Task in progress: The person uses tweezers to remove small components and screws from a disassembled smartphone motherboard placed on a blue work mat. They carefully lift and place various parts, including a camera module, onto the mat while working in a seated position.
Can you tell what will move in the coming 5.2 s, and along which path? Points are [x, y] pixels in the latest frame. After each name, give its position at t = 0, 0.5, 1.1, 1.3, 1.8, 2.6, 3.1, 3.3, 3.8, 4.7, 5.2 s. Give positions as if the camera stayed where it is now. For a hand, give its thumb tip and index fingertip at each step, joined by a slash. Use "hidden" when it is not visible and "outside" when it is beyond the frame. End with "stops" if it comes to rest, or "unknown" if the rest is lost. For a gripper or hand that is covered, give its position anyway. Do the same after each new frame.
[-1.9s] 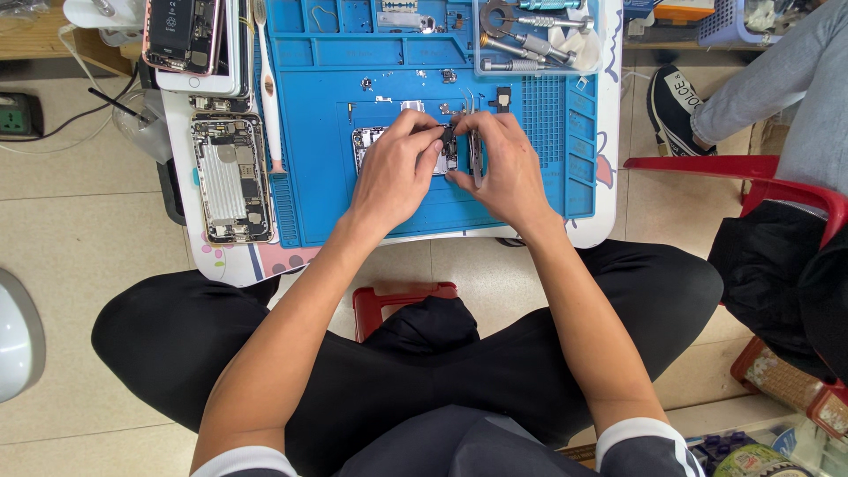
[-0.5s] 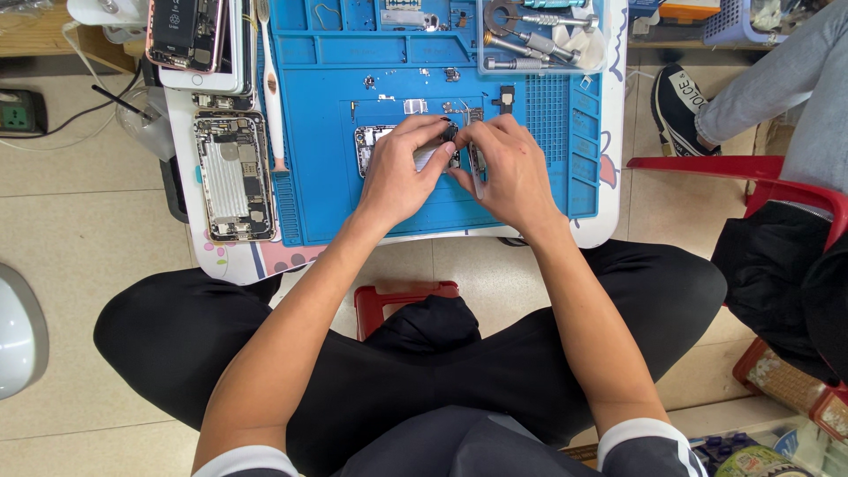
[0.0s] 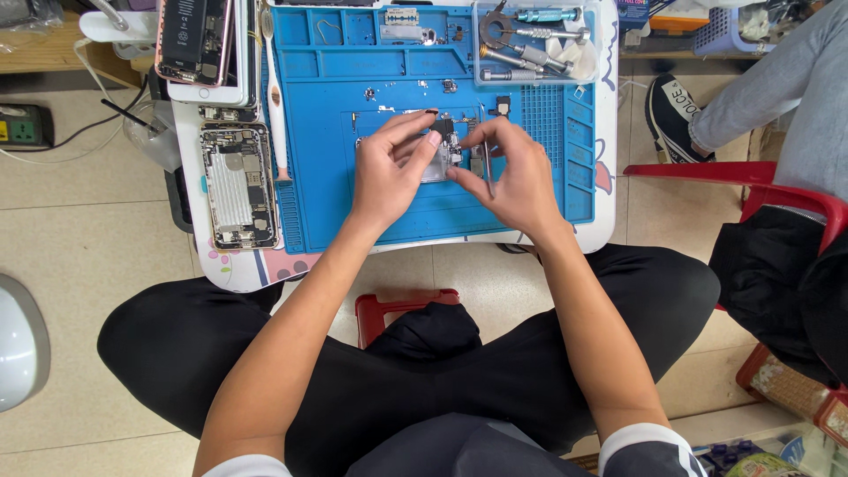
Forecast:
metal tweezers: [488, 166] [487, 175] [490, 175] [499, 169] [488, 165] [486, 166] [479, 169] [483, 164] [428, 88] [499, 137] [466, 140]
black flex cable assembly: [444, 134] [428, 129] [420, 131] [418, 131] [422, 131] [426, 135] [421, 141] [388, 121] [232, 55] [311, 64] [348, 77]
left hand: [438, 136]/[435, 115] [433, 150]/[410, 136] [430, 148]/[401, 130] [429, 146]/[399, 129] [431, 146]/[402, 131] [432, 148]/[406, 131] [425, 156]/[403, 138] [398, 137]/[373, 118] [253, 72]/[254, 62] [314, 66]/[330, 58] [356, 78]/[368, 72]
right hand: [453, 170]/[468, 145] [439, 160]/[464, 154] [436, 160]/[464, 155] [442, 155]/[471, 148] [444, 154]/[466, 145] [444, 155]/[462, 147] [437, 161]/[456, 150] [436, 154]/[458, 142] [399, 81]/[405, 77] [470, 138]/[467, 131] [451, 143]/[447, 137]

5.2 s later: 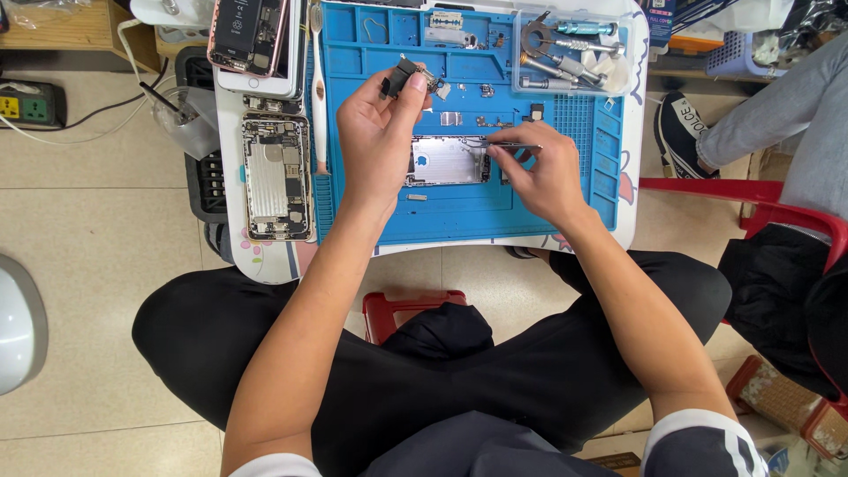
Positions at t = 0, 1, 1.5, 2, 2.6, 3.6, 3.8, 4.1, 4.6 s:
metal tweezers: [506, 146] [512, 139] [507, 141] [510, 106] [464, 46] [630, 131] [623, 130] stops
black flex cable assembly: [408, 78] [413, 86] [410, 87] [381, 73] [313, 34] [362, 6] [355, 11] [366, 14] [387, 19]
left hand: [418, 80]/[426, 75] [416, 87]/[422, 79] [416, 88]/[423, 84] [393, 73]/[399, 63] [357, 43]/[332, 9] [347, 14]/outside [355, 14]/outside [350, 26]/outside [373, 46]/[373, 12]
right hand: [491, 148]/[487, 142] [495, 142]/[492, 136] [491, 142]/[487, 140] [492, 106]/[484, 106] [444, 47]/[441, 65] [608, 127]/[602, 126] [603, 127]/[597, 125] stops

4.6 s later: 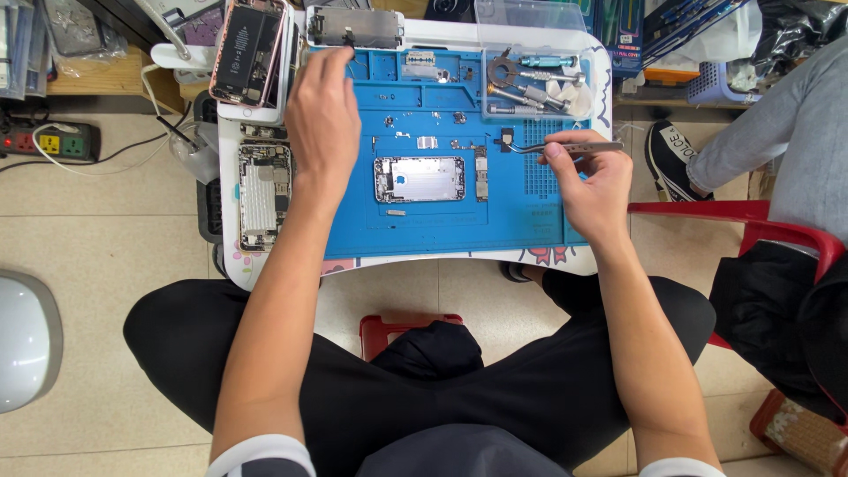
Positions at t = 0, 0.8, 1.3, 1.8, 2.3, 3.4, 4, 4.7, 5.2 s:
metal tweezers: [570, 147] [498, 192] [491, 205] [484, 210] [486, 201] [536, 154] [554, 152] [593, 157] [577, 164]
left hand: [349, 79]/[346, 49] [444, 198]/[449, 175] [447, 198]/[452, 173] [447, 198]/[452, 172] [446, 199]/[451, 173] [421, 147]/[426, 144] [371, 104]/[379, 93] [357, 115]/[357, 156] [162, 288]/[193, 283]
right hand: [550, 144]/[545, 142] [486, 190]/[477, 185] [480, 192]/[471, 189] [478, 196]/[467, 192] [477, 191]/[467, 188] [518, 150]/[513, 146] [529, 146]/[526, 141] [581, 150]/[580, 125] [572, 158]/[564, 151]

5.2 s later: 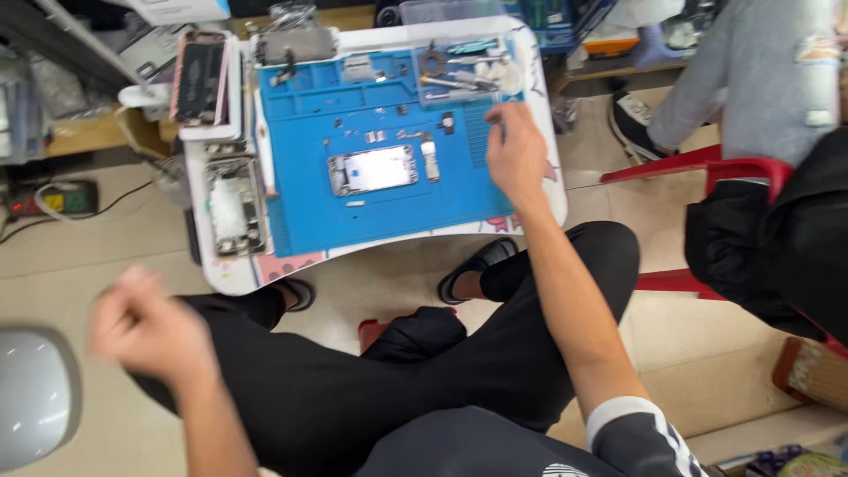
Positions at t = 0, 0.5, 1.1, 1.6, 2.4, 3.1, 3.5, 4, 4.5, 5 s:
metal tweezers: [502, 129] [495, 124] [488, 119] stops
silver precision screwdriver: [465, 77] [465, 77] [465, 77] [465, 77] [465, 77] [526, 49] [557, 104] [425, 130] [399, 144] [408, 158]
left hand: [130, 286]/[158, 280] [146, 302]/[101, 303] [176, 296]/[157, 284] [179, 283]/[175, 279] [176, 286]/[180, 288] [211, 296]/[211, 298] [184, 324]/[179, 320] [331, 171]/[332, 173] [349, 149]/[349, 144] [369, 166]/[366, 153]
right hand: [498, 125]/[488, 119] [488, 126]/[482, 120] [583, 232]/[590, 221] [571, 261]/[600, 236] [529, 102]/[530, 110] [516, 49]/[519, 39] [559, 86]/[544, 88] [413, 131]/[409, 126] [404, 146]/[391, 136] [409, 149]/[402, 145]

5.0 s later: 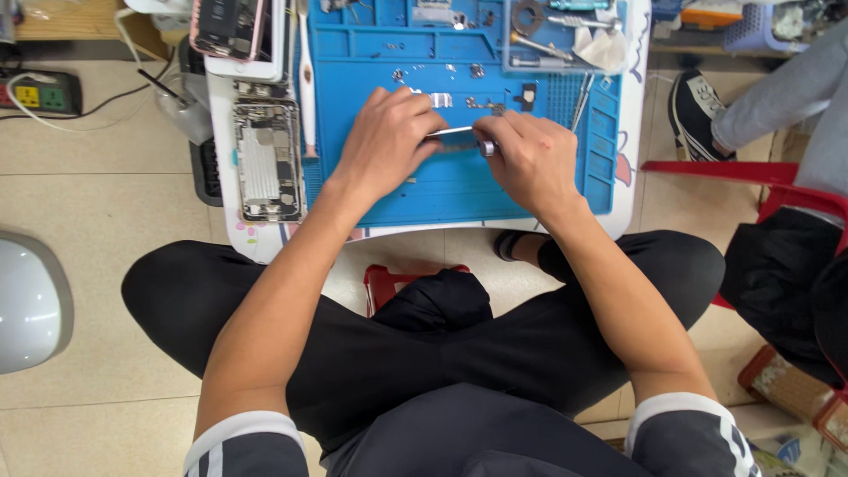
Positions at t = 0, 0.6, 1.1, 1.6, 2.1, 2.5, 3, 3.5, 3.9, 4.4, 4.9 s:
silver phone housing: [440, 138] [457, 142] [458, 133] stops
silver precision screwdriver: [486, 147] [536, 149] [496, 140] [500, 133] [499, 133] [498, 133] [491, 137] [490, 136] [489, 136] [488, 135] hidden
right hand: [487, 135]/[483, 131] [527, 136]/[525, 130] [484, 141]/[486, 139] [486, 130]/[487, 130] [485, 131]/[487, 131] [483, 130]/[486, 130] [479, 124]/[478, 121] [479, 123]/[486, 127] [479, 122]/[486, 130] [473, 126]/[481, 125] [471, 117]/[474, 113]

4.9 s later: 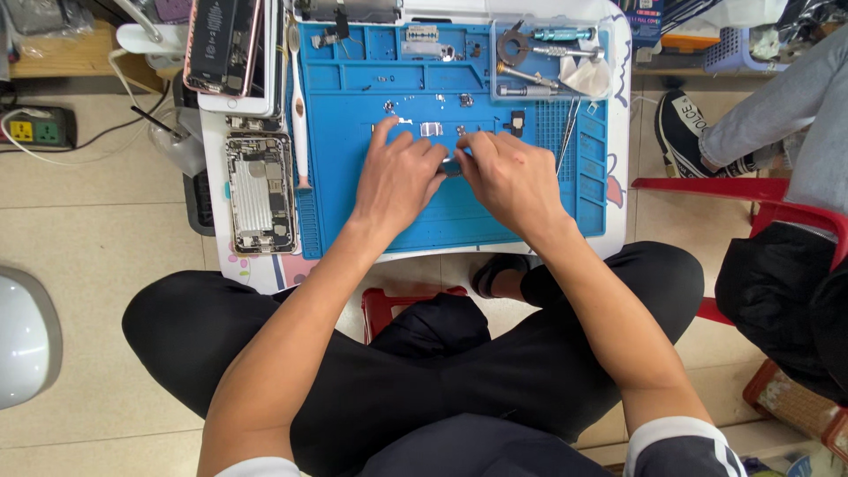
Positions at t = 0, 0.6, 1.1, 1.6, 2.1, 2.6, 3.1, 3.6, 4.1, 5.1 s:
silver precision screwdriver: hidden hidden hidden hidden hidden hidden hidden hidden [560, 94] [549, 72]
left hand: [437, 178]/[439, 158] [446, 172]/[436, 162] [445, 178]/[440, 160] [442, 178]/[436, 164] [443, 172]/[437, 164] [444, 172]/[438, 163] [443, 169]/[437, 163] [443, 172]/[437, 163] [450, 168]/[435, 163] [452, 168]/[433, 161]
right hand: [464, 148]/[467, 144] [464, 152]/[454, 143] [473, 149]/[469, 141] [465, 151]/[463, 144] [476, 150]/[468, 145] [470, 150]/[464, 145] [465, 153]/[461, 141] [465, 151]/[462, 148] [574, 88]/[564, 82] [568, 117]/[570, 99]

